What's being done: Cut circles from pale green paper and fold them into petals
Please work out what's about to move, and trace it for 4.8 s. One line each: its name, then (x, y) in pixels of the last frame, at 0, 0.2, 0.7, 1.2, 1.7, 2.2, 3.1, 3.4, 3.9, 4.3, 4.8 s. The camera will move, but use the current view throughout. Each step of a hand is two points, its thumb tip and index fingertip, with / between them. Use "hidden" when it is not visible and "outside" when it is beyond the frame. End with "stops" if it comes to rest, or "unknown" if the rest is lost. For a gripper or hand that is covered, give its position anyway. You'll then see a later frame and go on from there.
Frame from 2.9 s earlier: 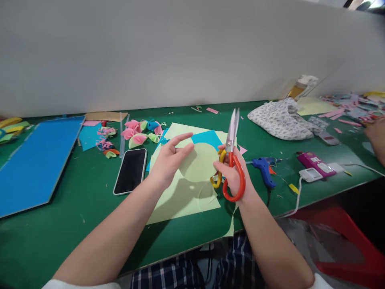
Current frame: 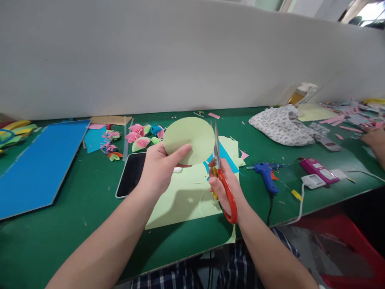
pale green paper circle: (189, 141) (188, 140) (186, 140) (182, 140) (179, 140) (188, 141) (192, 143) stops
left hand: (192, 145)/(188, 140) (192, 145)/(187, 140) (188, 144)/(186, 139) (185, 144)/(182, 137) (181, 143)/(180, 139) (193, 146)/(189, 142) stops
right hand: (206, 175)/(208, 169) (203, 175)/(208, 169) (205, 176)/(209, 171) (204, 179)/(209, 173) (201, 182)/(208, 174) (212, 183)/(208, 161) (211, 182)/(209, 164) (210, 178)/(209, 166) (212, 183)/(209, 164) (212, 180)/(210, 166) (211, 179)/(210, 166)

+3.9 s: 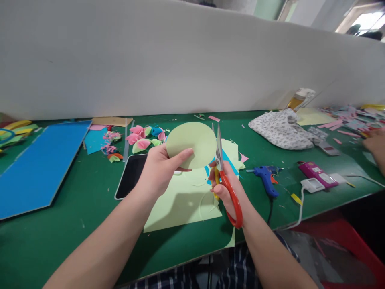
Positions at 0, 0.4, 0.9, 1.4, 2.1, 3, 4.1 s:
pale green paper circle: (191, 145) (192, 146) (192, 146) (192, 146) (187, 146) (182, 143) (200, 175)
scissors with red and yellow handles: (221, 171) (221, 171) (221, 171) (221, 171) (219, 173) (218, 174) (236, 166)
left hand: (195, 149)/(192, 146) (196, 149)/(193, 146) (194, 150)/(192, 147) (196, 149)/(193, 146) (190, 149)/(188, 145) (183, 148)/(182, 136) (202, 172)/(203, 150)
right hand: (213, 186)/(210, 167) (212, 182)/(210, 169) (211, 182)/(210, 169) (212, 178)/(210, 170) (208, 181)/(211, 174) (206, 186)/(210, 177) (217, 173)/(222, 161)

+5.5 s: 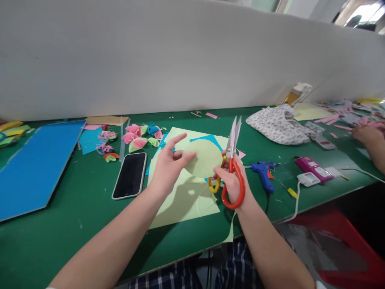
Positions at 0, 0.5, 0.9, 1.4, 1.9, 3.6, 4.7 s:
pale green paper circle: (202, 158) (205, 163) (190, 146) (190, 145) (191, 147) (184, 176) (171, 162)
scissors with red and yellow handles: (230, 162) (236, 160) (219, 166) (215, 169) (219, 167) hidden (226, 160)
left hand: (197, 153)/(188, 136) (207, 163)/(202, 150) (189, 147)/(183, 137) (189, 147)/(184, 139) (190, 151)/(185, 142) (192, 186)/(187, 181) (176, 163)/(174, 160)
right hand: (213, 166)/(221, 157) (217, 165)/(225, 155) (207, 174)/(210, 159) (203, 182)/(205, 166) (208, 169)/(209, 163) unknown

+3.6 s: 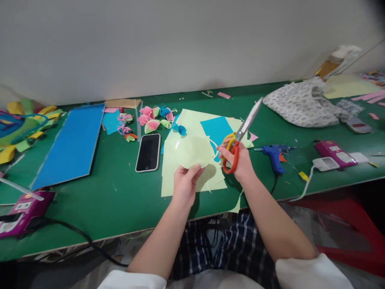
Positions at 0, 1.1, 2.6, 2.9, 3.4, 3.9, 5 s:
pale green paper circle: (194, 155) (183, 142) (192, 147) stops
scissors with red and yellow handles: hidden (236, 142) (219, 164) stops
left hand: (202, 164)/(197, 159) (187, 142)/(185, 140) (194, 148)/(192, 148) (193, 149)/(191, 147) (197, 150)/(194, 150) stops

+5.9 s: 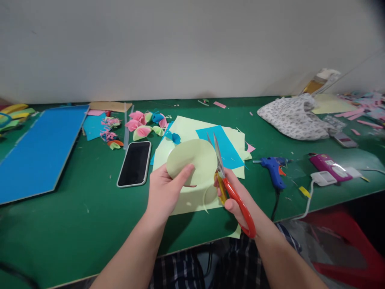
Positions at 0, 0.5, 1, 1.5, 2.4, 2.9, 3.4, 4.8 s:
pale green paper circle: (192, 163) (192, 163) (193, 163) (193, 163) (204, 176) (193, 162) stops
scissors with red and yellow handles: (224, 179) (224, 179) (224, 179) (225, 179) (231, 171) (228, 175) (222, 182) (222, 182)
left hand: (194, 165)/(190, 163) (193, 166)/(190, 163) (195, 166)/(191, 164) (197, 165)/(191, 164) (205, 169)/(193, 149) (197, 165)/(193, 161) (194, 167)/(190, 163) (193, 168)/(188, 164)
right hand: (227, 204)/(210, 173) (230, 207)/(211, 173) (229, 205)/(209, 172) (228, 203)/(211, 174) (216, 181)/(220, 167) (222, 194)/(217, 165) (220, 209)/(210, 178) (225, 208)/(211, 177)

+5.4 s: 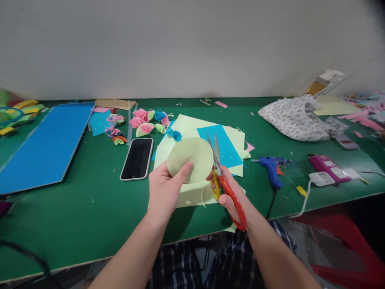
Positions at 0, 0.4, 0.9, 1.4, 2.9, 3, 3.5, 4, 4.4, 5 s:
pale green paper circle: (191, 160) (191, 161) (190, 159) (187, 157) (170, 148) (171, 149) (181, 158) (182, 160) (183, 160) (180, 158)
left hand: (191, 163)/(187, 160) (192, 163)/(188, 161) (192, 163)/(187, 157) (189, 160)/(183, 155) (172, 145)/(161, 127) (173, 147)/(162, 129) (181, 156)/(171, 139) (182, 158)/(172, 141) (183, 158)/(173, 142) (181, 156)/(169, 136)
right hand: (221, 199)/(209, 171) (218, 197)/(208, 174) (219, 193)/(208, 173) (218, 195)/(208, 175) (213, 203)/(206, 179) (212, 207)/(205, 178) (226, 210)/(205, 175) (225, 207)/(205, 176) (224, 203)/(206, 178) (221, 202)/(206, 179)

